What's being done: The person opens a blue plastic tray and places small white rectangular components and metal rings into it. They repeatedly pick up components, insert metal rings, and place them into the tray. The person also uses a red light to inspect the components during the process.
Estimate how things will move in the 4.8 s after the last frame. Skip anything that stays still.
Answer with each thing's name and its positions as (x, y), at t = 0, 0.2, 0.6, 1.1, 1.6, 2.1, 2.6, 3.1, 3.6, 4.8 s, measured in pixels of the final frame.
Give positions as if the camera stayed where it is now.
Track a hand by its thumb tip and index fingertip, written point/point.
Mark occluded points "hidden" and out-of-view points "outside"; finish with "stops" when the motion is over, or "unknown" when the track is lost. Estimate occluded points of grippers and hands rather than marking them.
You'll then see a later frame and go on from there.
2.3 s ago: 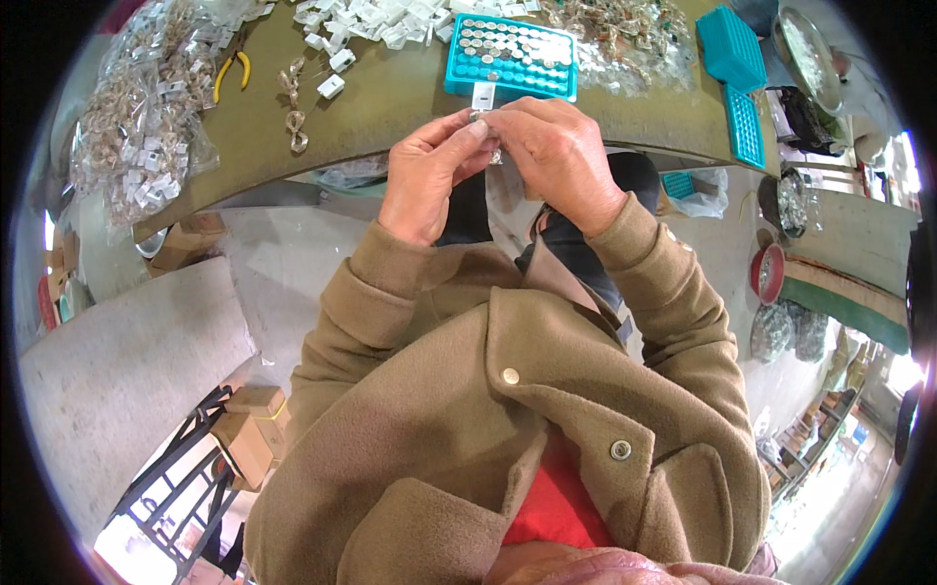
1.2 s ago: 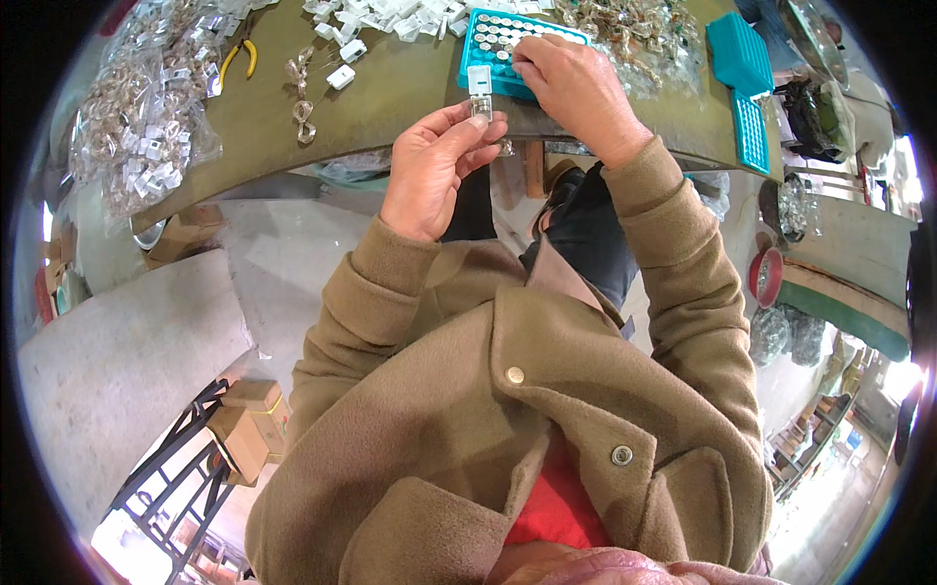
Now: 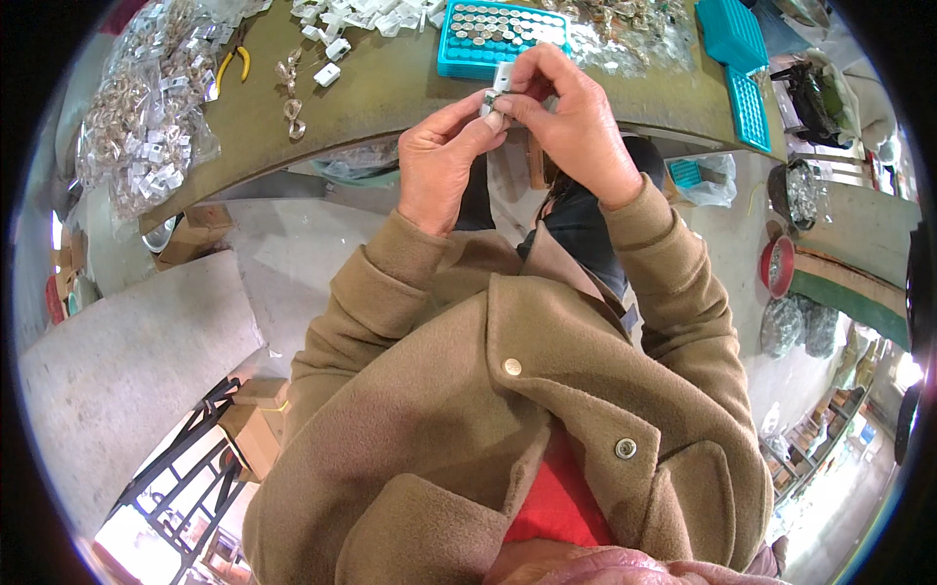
white battery case with LED wire: (496, 92) (501, 94) (527, 113) (515, 126) (547, 143) (564, 144) (559, 144) (555, 146) (552, 150) (559, 130)
silver button battery: (492, 99) (495, 104) (522, 123) hidden hidden hidden hidden hidden hidden hidden
left hand: (492, 116)/(494, 92) (491, 115)/(500, 98) (499, 118)/(521, 112) (491, 112)/(510, 122) (521, 132)/(539, 147) (559, 143)/(573, 148) (555, 147)/(567, 151) (550, 150)/(563, 154) (544, 149)/(561, 152) (542, 121)/(559, 130)
right hand: (508, 102)/(517, 86) (507, 88)/(513, 80) (522, 105)/(510, 117) (527, 134)/(506, 113) (553, 155)/(549, 129) (576, 95)/(584, 66) (588, 122)/(597, 92) (591, 123)/(601, 96) (591, 126)/(597, 110) (597, 90)/(608, 99)

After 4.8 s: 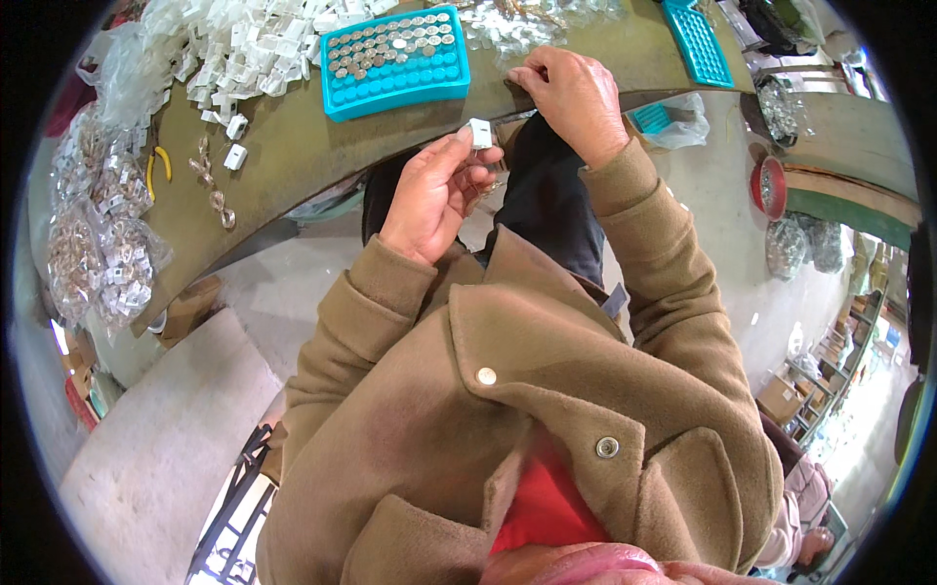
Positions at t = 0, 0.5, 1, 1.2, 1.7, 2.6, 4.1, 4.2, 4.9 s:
small clear plastic tab: hidden hidden hidden hidden (545, 66) (505, 77) (547, 52) (548, 53) (487, 117)
right hand: (514, 74)/(532, 78) (532, 71)/(539, 66) (549, 58)/(546, 58) (549, 60)/(540, 51) (551, 65)/(543, 65) (515, 77)/(504, 66) (561, 55)/(550, 44) (562, 58)/(551, 47) (500, 119)/(490, 110)

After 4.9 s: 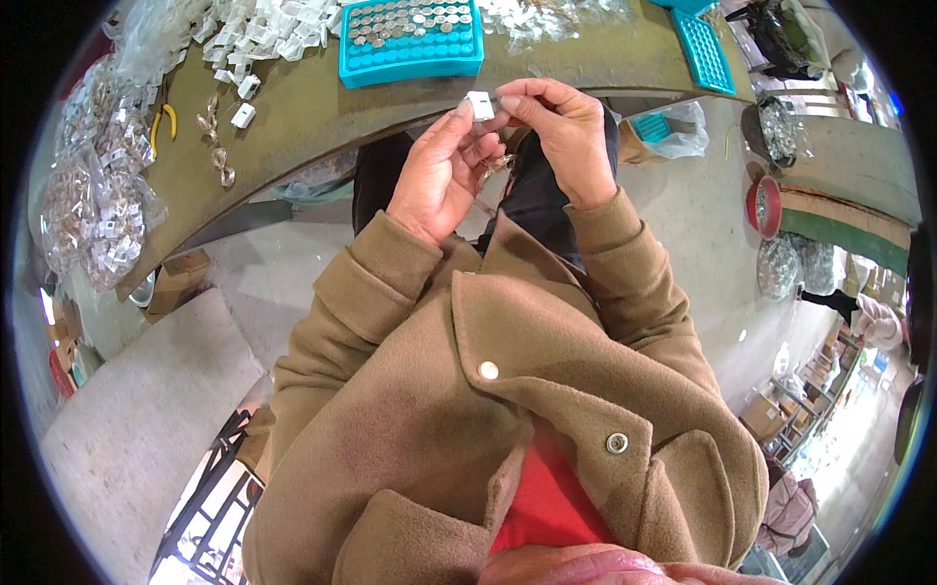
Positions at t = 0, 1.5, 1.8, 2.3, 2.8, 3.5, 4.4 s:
white battery case with LED wire: (480, 105) (458, 114) (456, 123) (465, 126) (468, 138) (460, 127) (449, 123)
small clear plastic tab: (496, 97) (485, 104) (494, 110) (481, 127) (478, 140) (471, 129) (461, 122)
left hand: (456, 107)/(486, 106) (437, 117)/(461, 117) (436, 120)/(454, 128) (444, 119)/(461, 131) (451, 129)/(464, 143) (438, 117)/(456, 130) (426, 116)/(443, 127)
right hand: (509, 99)/(500, 90) (504, 104)/(495, 101) (506, 106)/(482, 90) (482, 125)/(499, 127) (480, 144)/(501, 131) (474, 127)/(477, 121) (468, 119)/(469, 113)

